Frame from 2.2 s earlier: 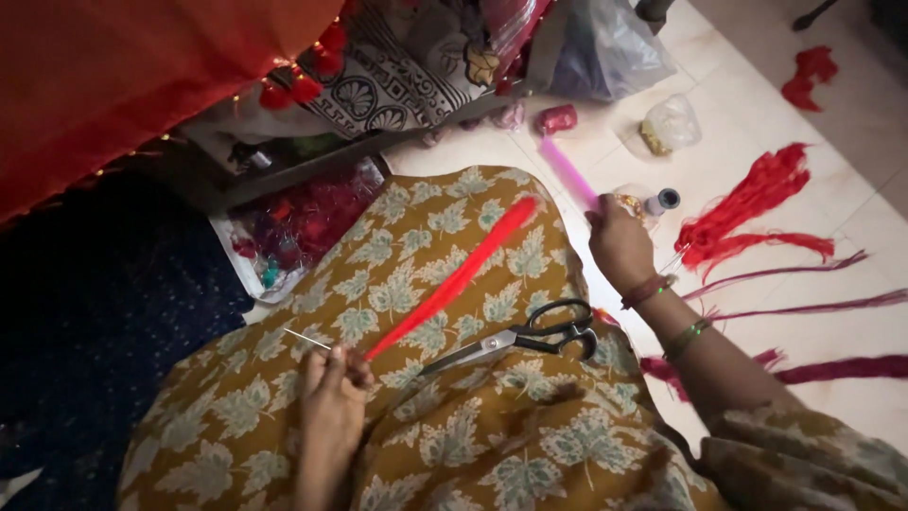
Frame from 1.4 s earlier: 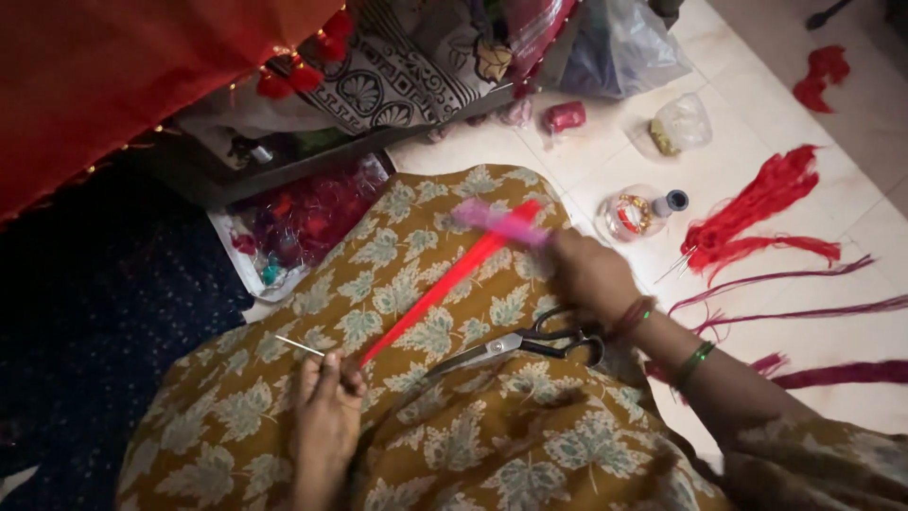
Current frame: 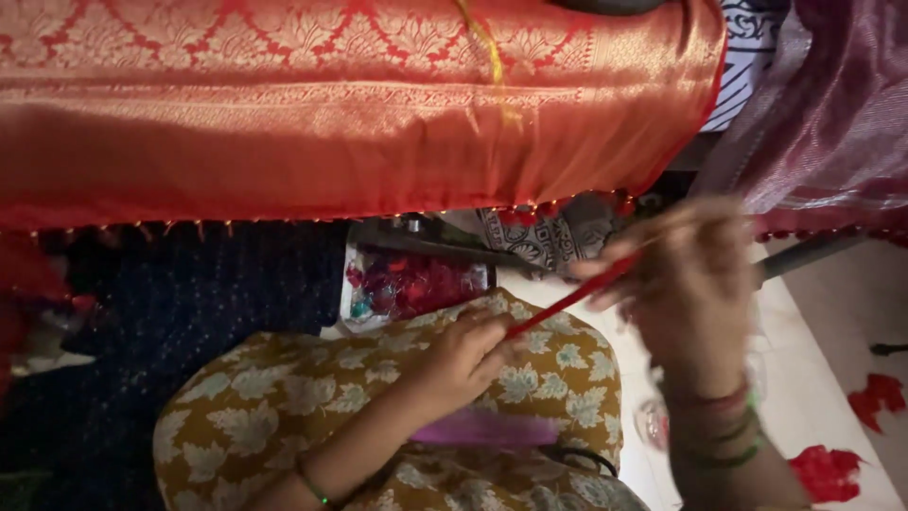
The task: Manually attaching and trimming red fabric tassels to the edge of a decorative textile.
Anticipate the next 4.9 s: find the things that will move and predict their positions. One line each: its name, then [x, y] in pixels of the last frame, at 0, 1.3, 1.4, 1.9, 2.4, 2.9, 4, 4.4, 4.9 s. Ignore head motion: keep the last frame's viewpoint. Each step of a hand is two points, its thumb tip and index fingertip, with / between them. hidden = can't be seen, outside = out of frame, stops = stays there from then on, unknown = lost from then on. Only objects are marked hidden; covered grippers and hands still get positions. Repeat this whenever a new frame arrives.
red tassel thread bundle: [570, 298] [570, 313] [570, 312] [534, 312] [528, 295] [520, 300] [511, 311] [521, 315] [542, 280]
long metal needle: hidden [609, 263] [614, 259] [563, 269] [512, 280] hidden hidden hidden [557, 248]
left hand: [518, 346]/[517, 350] [482, 244]/[484, 243] [486, 258]/[489, 254] [475, 264]/[472, 262] [497, 298]/[496, 293] [496, 304]/[495, 303] [525, 278]/[536, 287] [538, 272]/[543, 296] [527, 260]/[537, 275]
right hand: [679, 222]/[671, 215] [655, 262]/[647, 254] [651, 263]/[642, 255] [570, 285]/[562, 266] [544, 289]/[525, 271] [533, 292]/[517, 275] [563, 280]/[565, 272] [578, 249]/[593, 247] [585, 225]/[595, 225]

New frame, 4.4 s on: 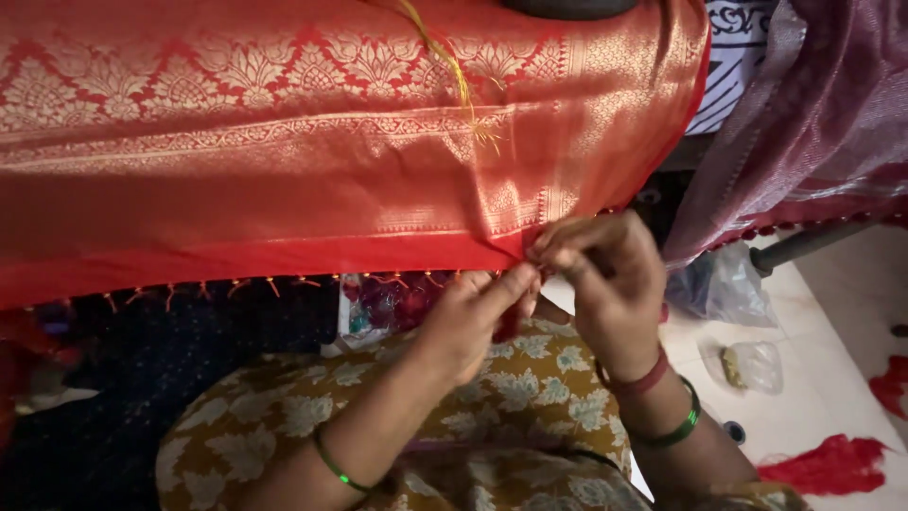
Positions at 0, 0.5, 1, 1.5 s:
red tassel thread bundle: [508, 321] [526, 284] [513, 304] [580, 234]
long metal needle: hidden [536, 252] [668, 142] [807, 24]
left hand: [523, 274]/[531, 298] [511, 263]/[523, 276] [520, 265]/[541, 280] [533, 276]/[544, 292]
right hand: [559, 250]/[573, 248] [563, 226]/[573, 225] [574, 246]/[592, 239] outside/[845, 2]

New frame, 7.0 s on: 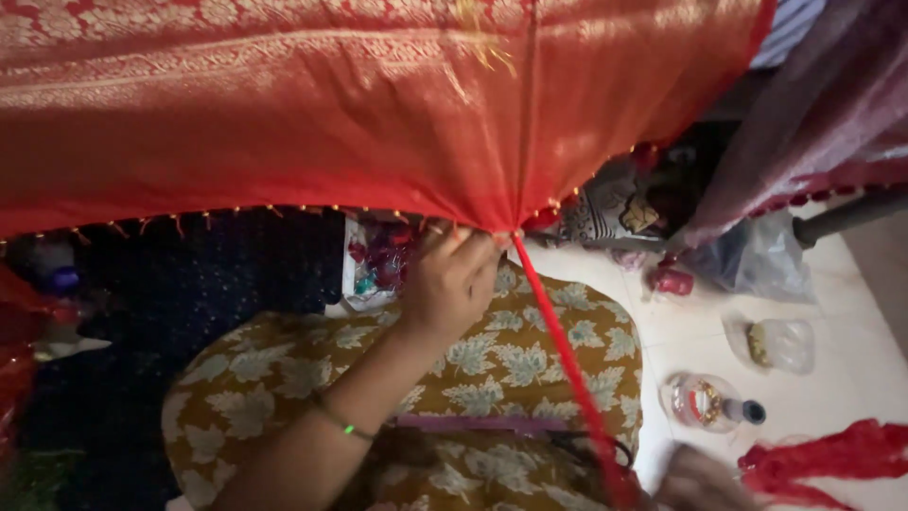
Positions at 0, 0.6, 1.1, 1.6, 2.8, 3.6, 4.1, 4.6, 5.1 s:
pink plastic comb: [482, 423] [482, 423] [482, 423] [482, 423] [618, 270] [598, 328] [655, 272] [455, 415] [455, 415]
red tassel thread bundle: [559, 341] [511, 266] [520, 282] [497, 263] [506, 251] [485, 264] [503, 252] [500, 236] [513, 267]
left hand: [502, 247]/[503, 245] [510, 245]/[526, 246] [536, 222]/[542, 226] [507, 209]/[507, 214] [514, 207]/[522, 219] [498, 206]/[513, 217] [507, 217]/[522, 211] [507, 227]/[517, 227] [514, 220]/[508, 203]
right hand: [640, 474]/[628, 459] [530, 220]/[515, 214] [543, 243]/[522, 252] [533, 350]/[536, 345] [573, 261]/[563, 262] [591, 314]/[585, 306] [660, 265]/[686, 260] [544, 330]/[532, 306] [539, 233]/[514, 255]

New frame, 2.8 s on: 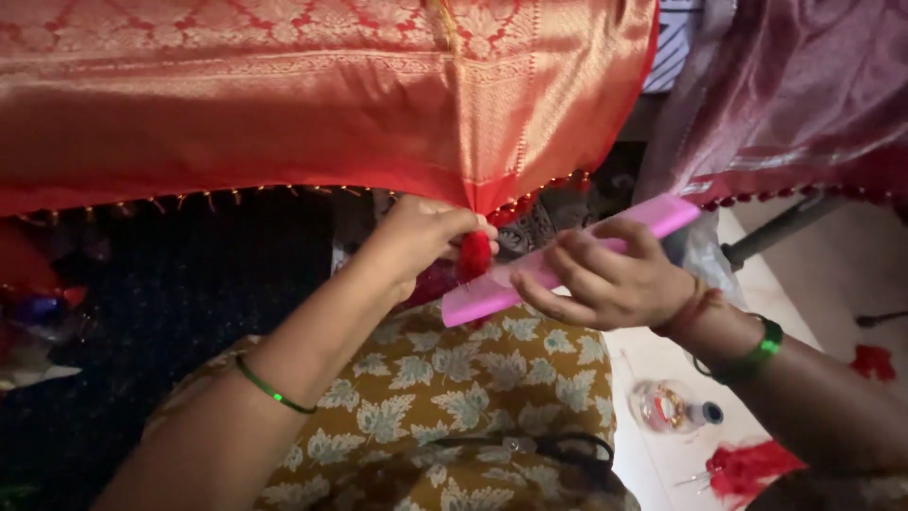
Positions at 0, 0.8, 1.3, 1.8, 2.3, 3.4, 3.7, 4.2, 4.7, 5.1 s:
pink plastic comb: [567, 261] [559, 317] [600, 266] [439, 424] stops
red tassel thread bundle: [475, 255] [458, 268] [472, 255] [470, 245] [482, 270] [491, 245] [480, 272] [477, 252] [483, 237] [457, 237]
thin gold thread strand: hidden hidden hidden hidden hidden hidden hidden [472, 44] [475, 264] [510, 236]
left hand: [479, 217]/[486, 228] [465, 217]/[479, 227] [473, 224]/[485, 219] [474, 236]/[484, 237] [479, 227]/[474, 214] [485, 225]/[497, 226] [488, 225]/[496, 223] [491, 227]/[494, 225] [480, 220]/[494, 224] [455, 216]/[468, 220]
right hand: [531, 258]/[520, 254] [550, 301]/[542, 291] [599, 253]/[619, 247] [514, 324]/[502, 305] [502, 241]/[483, 261] [501, 248]/[493, 264] [567, 120]/[571, 119] outside [505, 273]/[500, 269] [604, 232]/[597, 238]

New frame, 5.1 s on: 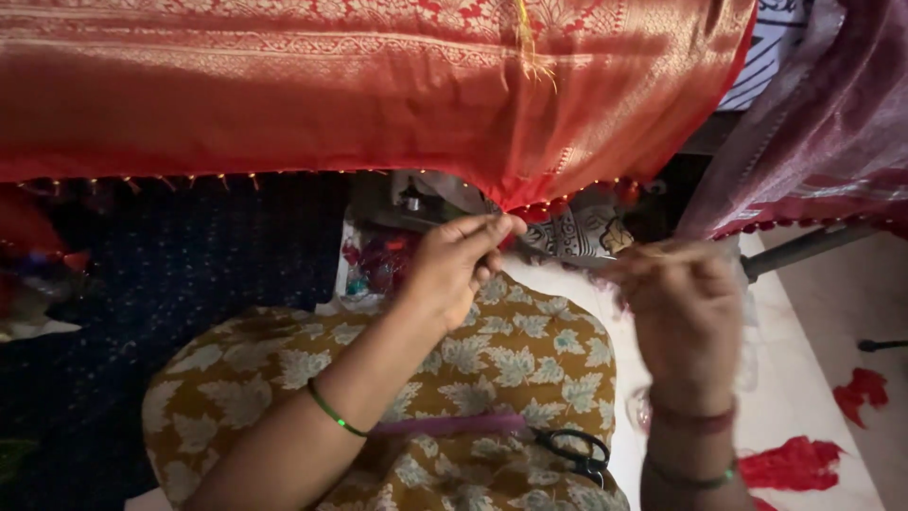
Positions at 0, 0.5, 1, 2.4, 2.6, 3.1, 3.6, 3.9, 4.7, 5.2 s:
red tassel thread bundle: [502, 246] [499, 275] [510, 271] [490, 278] [492, 265] [494, 263] [497, 260] [495, 270] [501, 272] [497, 264]
thin gold thread strand: [567, 257] [547, 253] [547, 262] [539, 254] [534, 254] [522, 254] [510, 254] [484, 235] [515, 253] [512, 237]
left hand: [503, 223]/[516, 228] [508, 224]/[523, 227] [526, 238]/[537, 240] [522, 257]/[525, 258] [518, 260]/[519, 255] [501, 246]/[504, 235] [497, 249]/[501, 244] [495, 251]/[489, 243] [504, 259]/[503, 246] [504, 250]/[500, 248]
right hand: [684, 275]/[676, 281] [636, 299]/[629, 300] [574, 303]/[567, 284] [559, 237]/[558, 229] [533, 219]/[526, 213] [507, 208]/[507, 195] [547, 276]/[532, 263] [493, 233]/[482, 215] [546, 274]/[527, 262] [525, 228]/[524, 212]

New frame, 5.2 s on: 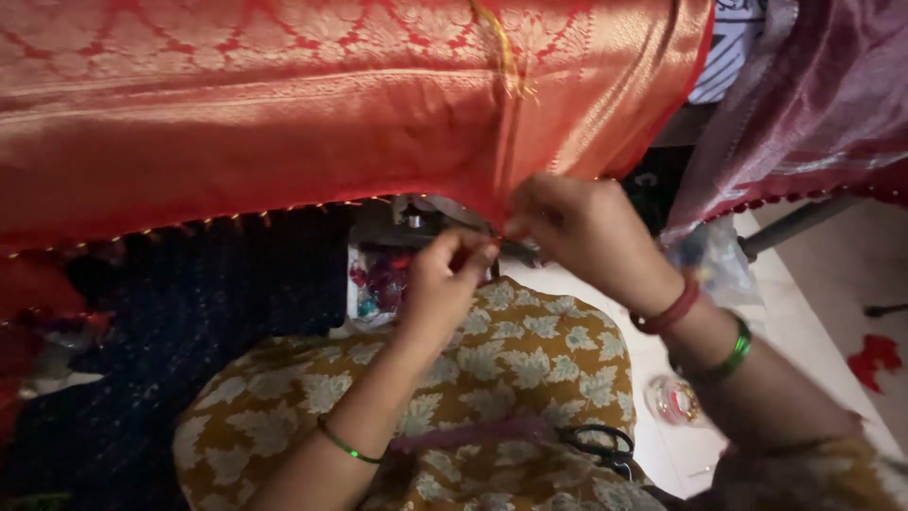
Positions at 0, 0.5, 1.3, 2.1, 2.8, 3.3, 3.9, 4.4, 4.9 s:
red tassel thread bundle: [490, 267] [494, 276] [494, 257] [480, 292] [495, 260] [492, 265] [488, 270] [490, 280] [485, 272]
thin gold thread strand: [499, 238] [504, 240] [497, 240] [496, 251] [503, 249] [503, 256] [507, 261] [515, 269] [497, 251]
left hand: [494, 253]/[490, 251] [503, 253]/[496, 248] [503, 265]/[497, 259] [490, 254]/[489, 254] [491, 274]/[490, 274] [502, 265]/[492, 262] [484, 252]/[481, 261] [495, 259]/[488, 258] [483, 251]/[485, 249]
right hand: [509, 229]/[506, 214] [515, 242]/[511, 244] [507, 243]/[508, 244] [508, 254]/[503, 217] [520, 237]/[520, 231] [515, 264]/[510, 264] [533, 271]/[509, 257] [526, 270]/[518, 251] [507, 257]/[504, 225]

